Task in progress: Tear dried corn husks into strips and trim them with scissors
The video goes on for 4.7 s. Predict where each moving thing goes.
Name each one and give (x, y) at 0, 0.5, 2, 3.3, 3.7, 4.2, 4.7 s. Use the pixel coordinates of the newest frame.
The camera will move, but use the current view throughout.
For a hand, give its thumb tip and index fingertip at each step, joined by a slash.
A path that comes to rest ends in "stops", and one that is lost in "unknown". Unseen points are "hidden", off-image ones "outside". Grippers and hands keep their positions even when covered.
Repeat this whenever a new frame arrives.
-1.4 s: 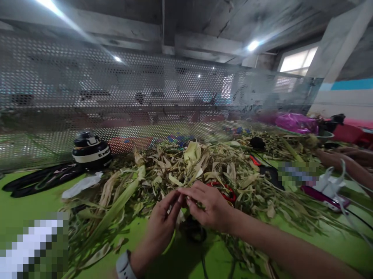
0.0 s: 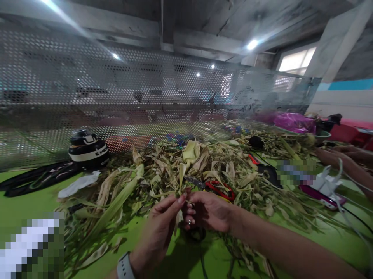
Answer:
thin dried corn husk strip: (182, 208) (182, 200) (184, 194) (184, 198) (182, 196) (185, 197) (184, 195)
left hand: (189, 200)/(187, 201) (184, 198)/(182, 196) (182, 193)/(183, 193) (185, 199)/(187, 210) (182, 198)/(184, 204) (184, 201)/(186, 213) (182, 199)/(182, 211)
right hand: (188, 203)/(188, 205) (181, 197)/(178, 201) (190, 187)/(190, 192) (190, 196)/(184, 194) (190, 197)/(184, 194) (188, 191)/(190, 202) (191, 200)/(188, 201)

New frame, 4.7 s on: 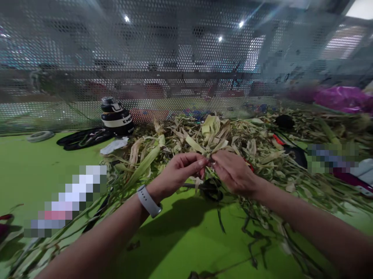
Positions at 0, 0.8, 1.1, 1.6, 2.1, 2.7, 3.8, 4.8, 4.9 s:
thin dried corn husk strip: (209, 161) (203, 150) (199, 146) (189, 149) (190, 145) (178, 127) (186, 139) (191, 148) (192, 147)
left hand: (208, 164)/(207, 174) (194, 150)/(193, 157) (188, 147)/(189, 151) (174, 143)/(174, 142) (174, 143)/(175, 140) (173, 134)/(176, 132) (171, 141)/(168, 146) (182, 145)/(181, 150) (183, 146)/(182, 151)
right hand: (215, 167)/(211, 168) (236, 137)/(233, 146) (236, 136)/(235, 143) (251, 154)/(251, 156) (255, 141)/(256, 146) (227, 104)/(222, 112) (236, 138)/(237, 144) (244, 144)/(244, 151) (245, 152)/(245, 157)

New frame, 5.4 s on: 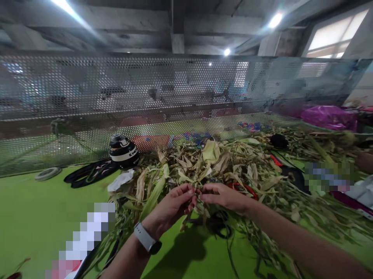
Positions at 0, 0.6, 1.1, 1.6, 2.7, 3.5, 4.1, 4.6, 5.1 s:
thin dried corn husk strip: (198, 192) (202, 191) (204, 196) (206, 200) (207, 202) (205, 199) stops
left hand: (197, 190)/(194, 195) (200, 194)/(197, 199) (201, 195)/(199, 197) (206, 199)/(206, 201) (212, 209)/(208, 215) (207, 203)/(206, 208) (206, 202)/(206, 207) (206, 202)/(205, 208) (208, 205)/(204, 209)
right hand: (200, 200)/(198, 201) (207, 181)/(211, 188) (210, 183)/(213, 189) (210, 194)/(212, 198) (209, 191)/(212, 194) stops

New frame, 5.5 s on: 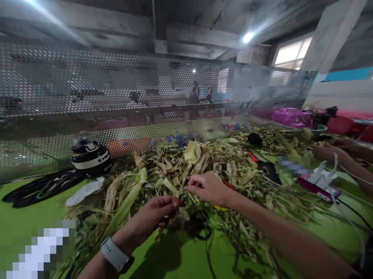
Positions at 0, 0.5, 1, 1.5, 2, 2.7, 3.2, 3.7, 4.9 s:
thin dried corn husk strip: (182, 199) (182, 199) (182, 199) (182, 199) (182, 198) (184, 199) (184, 202) (190, 212) (173, 192)
left hand: (183, 204)/(181, 211) (184, 204)/(181, 212) (184, 205)/(182, 212) (182, 204)/(181, 211) (182, 202)/(181, 208) (185, 203)/(184, 208) (184, 208)/(181, 215) (187, 214)/(189, 224) (169, 193)/(171, 195)
right hand: (187, 189)/(190, 191) (187, 189)/(190, 191) (187, 189)/(190, 192) (187, 188)/(191, 190) (189, 185)/(194, 188) (187, 184)/(190, 187) (191, 187)/(198, 190) (199, 216)/(197, 219) (203, 182)/(192, 170)

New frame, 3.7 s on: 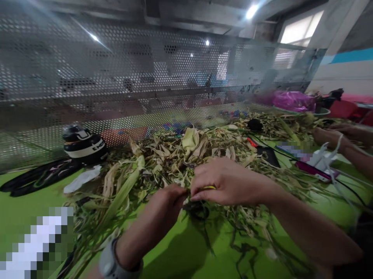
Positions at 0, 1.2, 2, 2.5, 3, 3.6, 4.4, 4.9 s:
thin dried corn husk strip: (188, 195) (169, 175) (175, 185) (205, 201) (167, 180) (206, 184) (175, 180) (173, 185)
left hand: (186, 198)/(189, 207) (165, 176)/(168, 178) (168, 179)/(170, 192) (189, 223)/(199, 231) (157, 169)/(162, 170) (192, 203)/(199, 212) (173, 172)/(173, 169) (174, 173)/(175, 170)
right hand: (197, 198)/(195, 201) (202, 166)/(191, 155) (186, 184)/(187, 189) (192, 179)/(192, 180) (182, 197)/(188, 202) (192, 165)/(196, 171) (179, 185)/(173, 172) (175, 186)/(179, 186)

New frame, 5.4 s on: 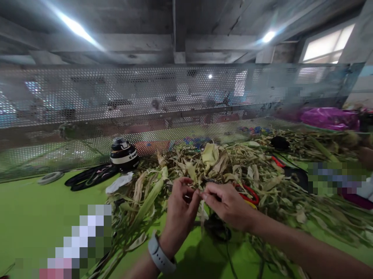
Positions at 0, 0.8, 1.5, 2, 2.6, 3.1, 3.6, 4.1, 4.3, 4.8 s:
thin dried corn husk strip: (201, 198) (214, 205) (216, 216) (219, 225) (215, 221) (215, 224) stops
left hand: (200, 190)/(193, 182) (218, 213)/(215, 220) (218, 233)/(229, 239) (223, 226)/(216, 230) (221, 222)/(216, 235) (217, 219)/(217, 233) (216, 220)/(218, 231) (216, 222)/(218, 230) (217, 221)/(219, 229) (215, 223)/(216, 224)
right hand: (204, 194)/(211, 204) (212, 191)/(218, 197) (216, 207)/(222, 210) (225, 218)/(228, 215) (212, 201)/(210, 194) (220, 221)/(220, 223) (221, 228)/(223, 226) (220, 235)/(223, 227) (215, 223)/(222, 224) (218, 232)/(221, 232)

